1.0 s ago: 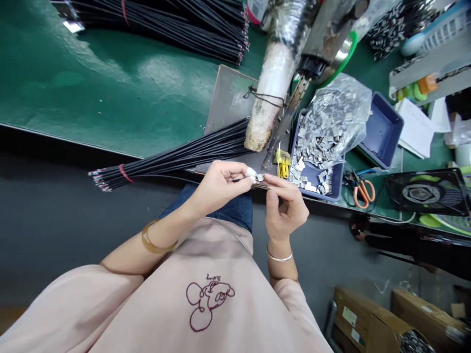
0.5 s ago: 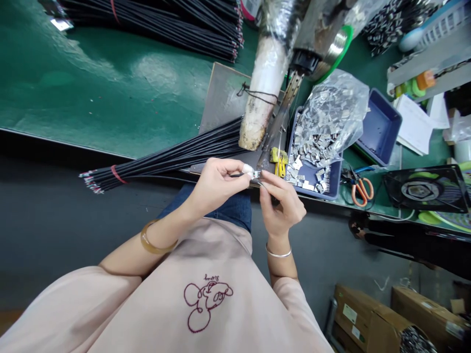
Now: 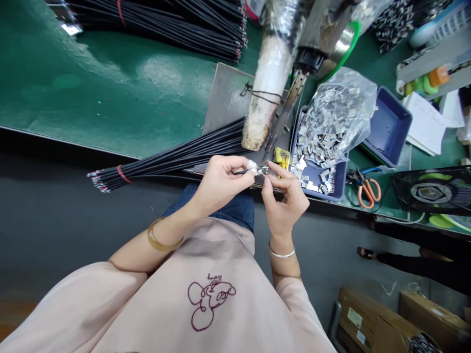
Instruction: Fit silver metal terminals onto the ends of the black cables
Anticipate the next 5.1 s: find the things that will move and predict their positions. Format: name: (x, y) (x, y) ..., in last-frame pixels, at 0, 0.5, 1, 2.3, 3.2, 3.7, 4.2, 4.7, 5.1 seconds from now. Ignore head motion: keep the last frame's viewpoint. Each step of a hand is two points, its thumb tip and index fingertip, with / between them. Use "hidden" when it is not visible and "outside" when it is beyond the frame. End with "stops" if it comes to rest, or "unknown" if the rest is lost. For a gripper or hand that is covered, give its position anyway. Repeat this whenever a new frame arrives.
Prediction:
silver metal terminal: (263, 171) (262, 172) (261, 175) (265, 179) (262, 182) (262, 184) (261, 173) (263, 169) (263, 169)
thin solder wire: (290, 157) (289, 157) (286, 152) (284, 150) (288, 157) (292, 171) (286, 163) (284, 153) (286, 152)
left hand: (257, 174)/(258, 178) (256, 173)/(256, 180) (252, 178)/(255, 184) (254, 182)/(256, 188) (255, 187)/(250, 193) (258, 185)/(252, 190) (257, 175)/(254, 182) (258, 171)/(255, 175) (258, 172)/(255, 175)
right hand: (266, 180)/(266, 182) (265, 179)/(265, 183) (264, 184)/(265, 188) (268, 181)/(270, 182) (263, 188)/(260, 188) (298, 197)/(303, 187) (265, 184)/(264, 183) (265, 178)/(264, 179) (263, 185)/(263, 188)

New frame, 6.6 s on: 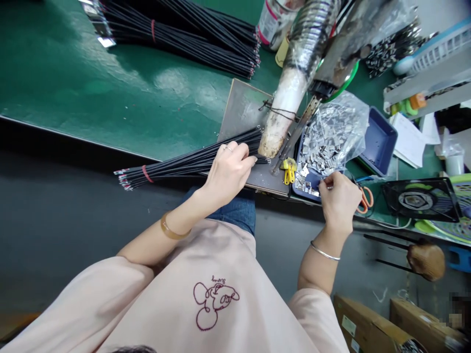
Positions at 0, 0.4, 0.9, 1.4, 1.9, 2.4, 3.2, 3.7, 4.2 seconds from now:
black cable: (193, 166) (192, 173) (192, 176) (196, 177) stops
silver metal terminal: hidden hidden (293, 191) (274, 183) (283, 179) (272, 178) (275, 177) stops
left hand: (251, 161)/(252, 166) (261, 185)/(258, 189) (267, 185)/(266, 186) (271, 190)/(269, 192) (269, 186)/(266, 188) (268, 180)/(269, 187) (269, 178)/(268, 183) (267, 180)/(267, 185) (266, 183)/(267, 188)
right hand: (325, 183)/(324, 185) (327, 184)/(323, 184) (302, 185)/(304, 191) (273, 187)/(272, 188) (286, 191)/(283, 186) (274, 192)/(276, 193) (276, 185)/(276, 187) (272, 188)/(274, 191) (281, 183)/(282, 185)

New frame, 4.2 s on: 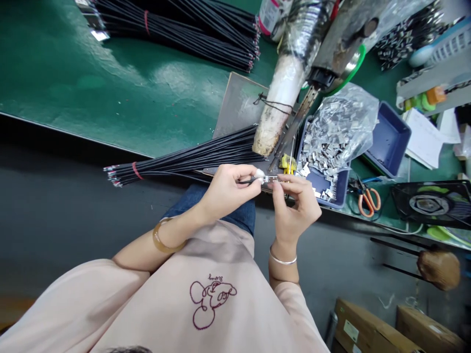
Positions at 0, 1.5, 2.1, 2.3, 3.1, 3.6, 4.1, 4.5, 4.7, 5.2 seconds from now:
silver metal terminal: (272, 178) (271, 192) (267, 188) (270, 183) (267, 176) (269, 174) (270, 175) (271, 189) (261, 211) hidden
thin solder wire: (291, 159) (284, 162) (291, 158) (289, 167) (290, 166) (288, 154) (291, 155) (299, 166) (341, 191) hidden
left hand: (260, 183)/(261, 188) (259, 190)/(260, 197) (259, 190)/(253, 198) (257, 189)/(255, 194) (259, 182)/(256, 191) (264, 174)/(260, 183) (262, 177)/(259, 186) (260, 189)/(258, 197) (258, 203)/(258, 209) (249, 161)/(249, 165)
right hand: (276, 183)/(277, 185) (280, 183)/(282, 189) (274, 188)/(276, 191) (278, 190)/(278, 188) (292, 192)/(296, 186) (271, 180)/(270, 179) (270, 186)/(271, 188) (291, 189)/(295, 188) (378, 230)/(378, 225) (329, 181)/(328, 184)

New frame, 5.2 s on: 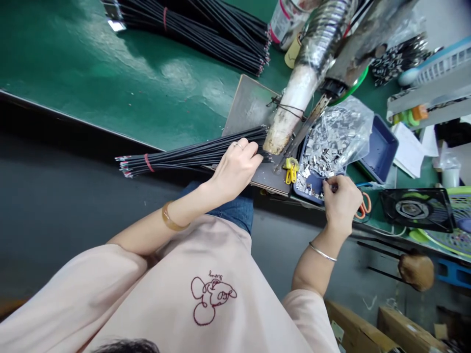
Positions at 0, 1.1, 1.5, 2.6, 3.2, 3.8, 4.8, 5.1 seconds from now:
black cable: (195, 161) (197, 170) stops
thin solder wire: hidden (296, 159) (298, 159) (297, 160) (297, 160) (298, 168) (306, 166) (303, 162)
left hand: (256, 159)/(255, 164) (271, 184)/(268, 189) (270, 185)/(267, 192) (268, 185)/(267, 191) (269, 186)/(264, 193) (271, 184)/(267, 188) (268, 183)/(272, 185) (271, 182)/(272, 186)
right hand: (327, 183)/(327, 186) (280, 184)/(277, 184) (276, 186)/(273, 186) (277, 186)/(275, 185) (275, 187)/(273, 186) (277, 192)/(279, 191) (310, 197)/(325, 189) (279, 186)/(278, 186)

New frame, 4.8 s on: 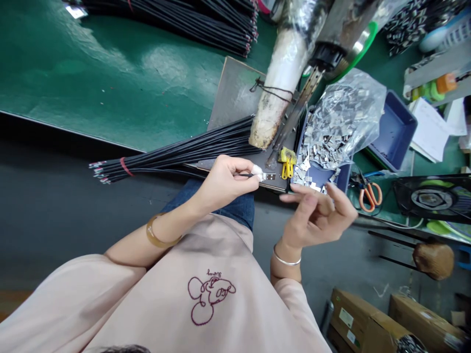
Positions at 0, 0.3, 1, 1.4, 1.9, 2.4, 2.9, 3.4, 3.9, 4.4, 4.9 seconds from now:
thin solder wire: (300, 160) (297, 155) (296, 154) (296, 154) (295, 147) (289, 146) (292, 149) (291, 148) (294, 148) (281, 159) (278, 157)
left hand: (258, 181)/(263, 183) (261, 180)/(262, 184) (262, 177)/(259, 183) (260, 175)/(260, 180) (259, 171)/(257, 177) (258, 170)/(259, 176) (261, 178)/(259, 182) (258, 173)/(258, 179) (259, 171)/(257, 178) (261, 182)/(259, 187) (259, 173)/(256, 180)
right hand: (305, 196)/(320, 187) (271, 183)/(269, 184) (270, 183)/(270, 186) (270, 182)/(269, 185) (267, 180)/(269, 183) (267, 179)/(267, 179) (275, 179)/(276, 179) (268, 179)/(267, 180) (267, 183)/(268, 185) (274, 178)/(276, 180) (272, 172)/(274, 176)

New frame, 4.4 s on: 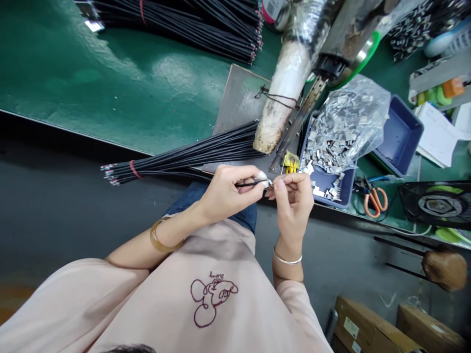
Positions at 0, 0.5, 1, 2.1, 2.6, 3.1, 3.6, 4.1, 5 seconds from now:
silver metal terminal: (269, 183) (268, 178) (268, 180) (272, 182) (271, 181) (269, 183) (270, 175) (272, 174) (261, 213)
thin solder wire: (284, 164) (281, 162) (282, 164) (289, 162) (289, 163) (325, 185) (295, 156) (297, 153) (339, 184)
left hand: (264, 186)/(263, 190) (263, 177)/(260, 183) (261, 178)/(259, 186) (259, 188)/(253, 195) (258, 190)/(253, 197) (263, 188)/(258, 190) (264, 178)/(259, 184) (265, 177)/(257, 184) (261, 200)/(262, 202)
right hand: (277, 182)/(279, 184) (275, 176)/(277, 180) (274, 179)/(277, 181) (272, 190)/(271, 186) (267, 188)/(267, 186) (327, 204)/(333, 200) (271, 184)/(270, 186) (270, 183)/(270, 187) (357, 210)/(367, 208)

